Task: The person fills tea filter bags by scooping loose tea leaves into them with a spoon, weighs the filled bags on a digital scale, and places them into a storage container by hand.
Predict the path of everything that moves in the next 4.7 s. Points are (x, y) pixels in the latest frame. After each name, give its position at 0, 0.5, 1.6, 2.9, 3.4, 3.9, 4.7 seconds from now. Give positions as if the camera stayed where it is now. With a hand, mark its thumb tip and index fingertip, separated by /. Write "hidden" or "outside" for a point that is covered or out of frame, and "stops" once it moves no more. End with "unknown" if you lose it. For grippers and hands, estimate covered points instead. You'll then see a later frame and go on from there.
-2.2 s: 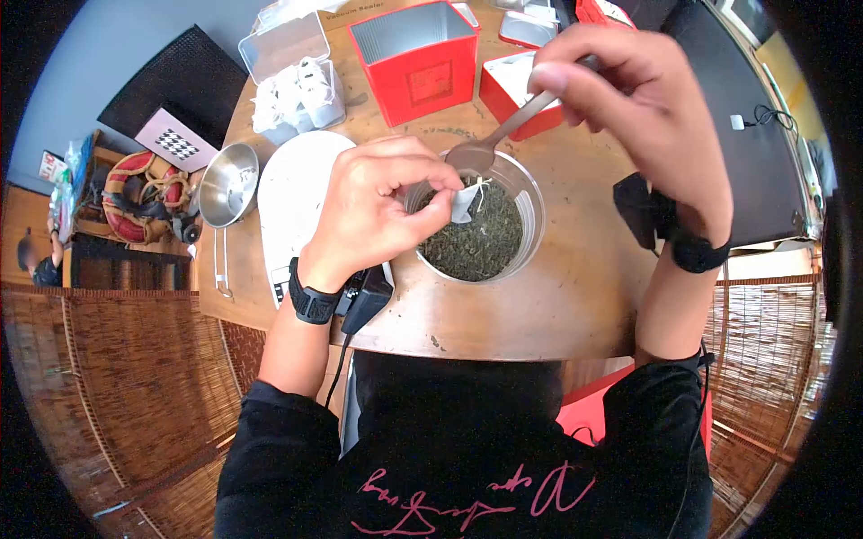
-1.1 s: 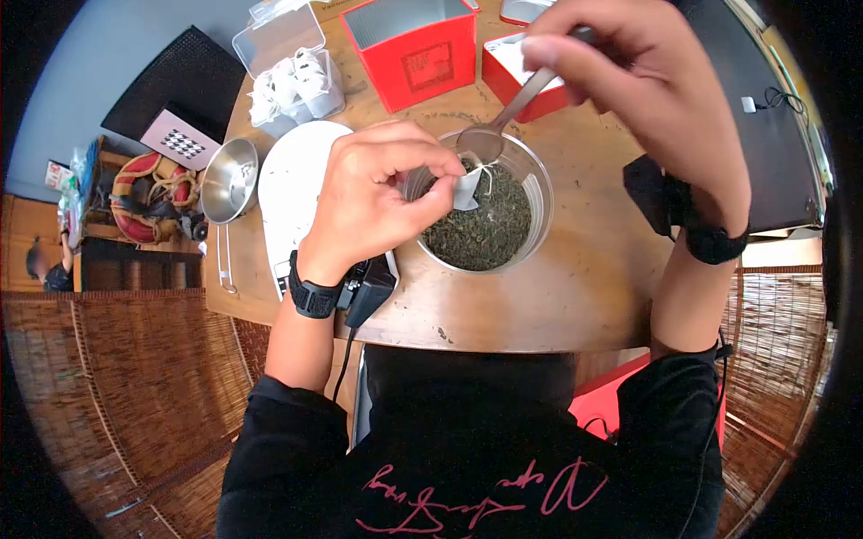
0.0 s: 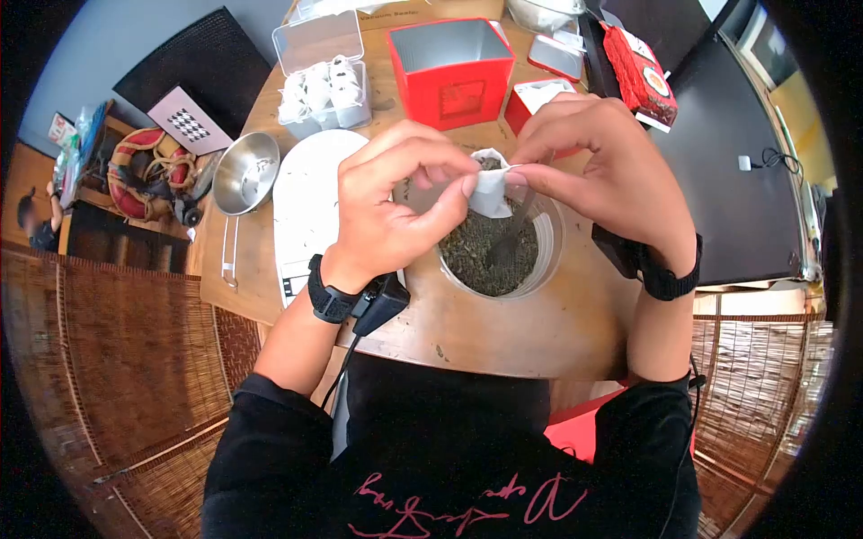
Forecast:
white drawstring tea filter bag: (489, 186) (482, 205) (457, 248) hidden hidden hidden hidden
left hand: (466, 185)/(470, 159) (491, 204)/(488, 173) (498, 239)/(495, 225) (499, 247)/(511, 178) (496, 236)/(509, 179) (498, 238)/(510, 177) (502, 216)/(502, 151)
right hand: (515, 179)/(522, 165) (508, 183)/(513, 171) (518, 227)/(510, 224) (463, 1)/(465, 10) (462, 64)/(462, 57) (544, 109)/(557, 105) (578, 61)/(568, 66)

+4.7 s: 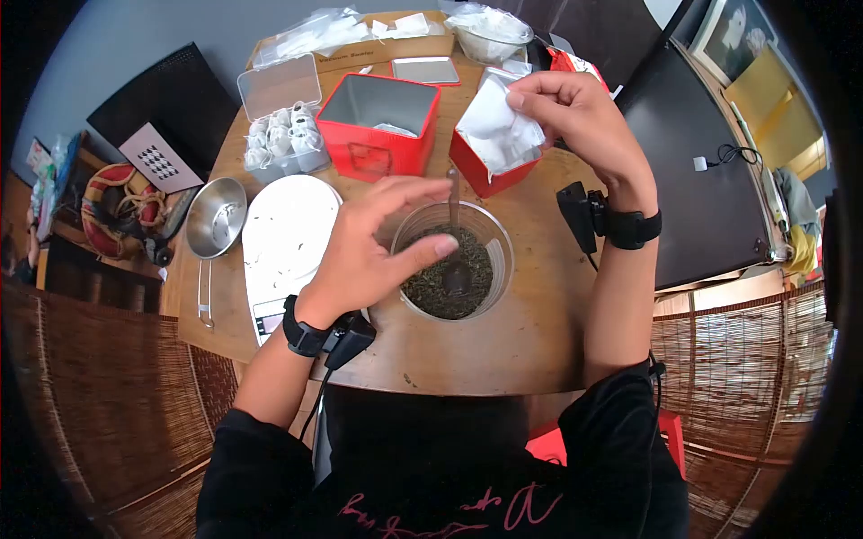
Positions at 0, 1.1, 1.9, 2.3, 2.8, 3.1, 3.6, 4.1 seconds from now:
white drawstring tea filter bag: (491, 110) (455, 223) (454, 219) (442, 214) (444, 213) (451, 223) (463, 242) (471, 257)
left hand: (449, 249)/(446, 190) (439, 230)/(433, 220) (435, 227)/(429, 221) (416, 202)/(412, 211) (415, 205)/(408, 229) (411, 213)/(397, 202) (440, 243)/(430, 236) (447, 261)/(438, 250)
right hand: (515, 96)/(507, 101) (664, 206)/(668, 121) (697, 168)/(724, 108) (508, 239)/(492, 173) (484, 202)/(491, 188) (489, 206)/(500, 198) (497, 211)/(506, 204) (501, 226)/(511, 212)

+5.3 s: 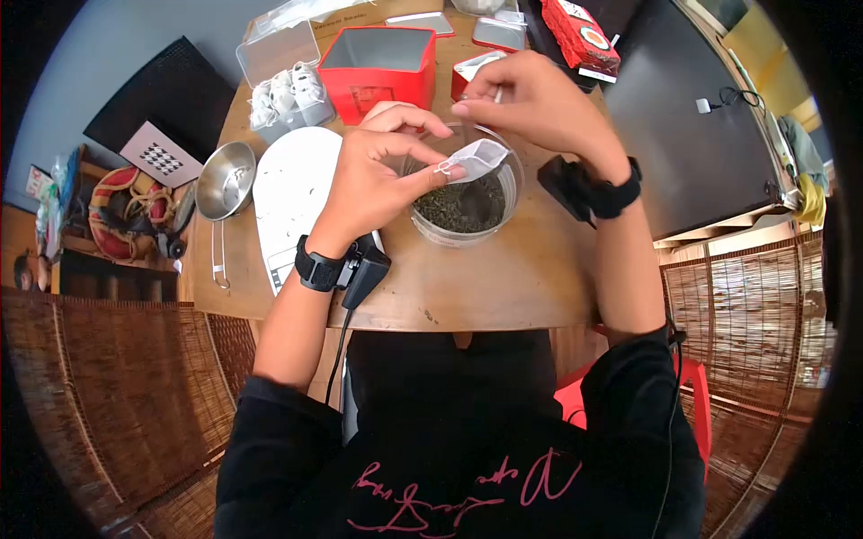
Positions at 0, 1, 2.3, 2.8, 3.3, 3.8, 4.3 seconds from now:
metal spoon: (481, 182) (494, 181) (531, 118) (522, 126) (512, 131) (506, 138) (519, 138)
white drawstring tea filter bag: (476, 160) (462, 131) (454, 143) (455, 153) (451, 160) (453, 169) (455, 169)
left hand: (450, 175)/(449, 162) (439, 150)/(432, 142) (445, 162)/(440, 141) (450, 166)/(445, 141) (445, 166)/(443, 153) (447, 170)/(444, 161) (439, 172)/(434, 165)
right hand: (460, 109)/(478, 112) (543, 154)/(547, 181) (615, 91)/(611, 117) (601, 87)/(605, 123) (583, 90)/(589, 124) (570, 94)/(583, 125) (592, 97)/(604, 124)

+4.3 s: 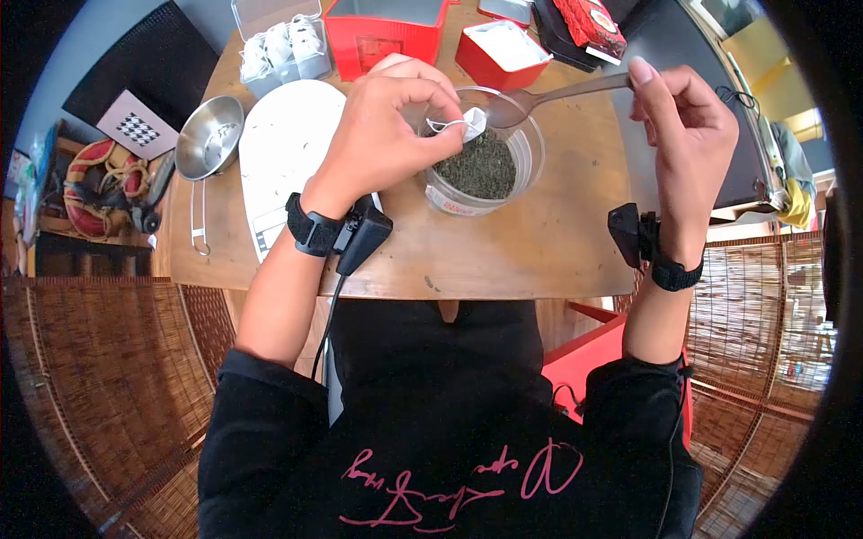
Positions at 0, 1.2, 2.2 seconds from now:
metal spoon: (556, 94) (554, 122) (541, 106)
right hand: (626, 67)/(632, 95) (622, 94)/(613, 115) (607, 81)/(604, 103)

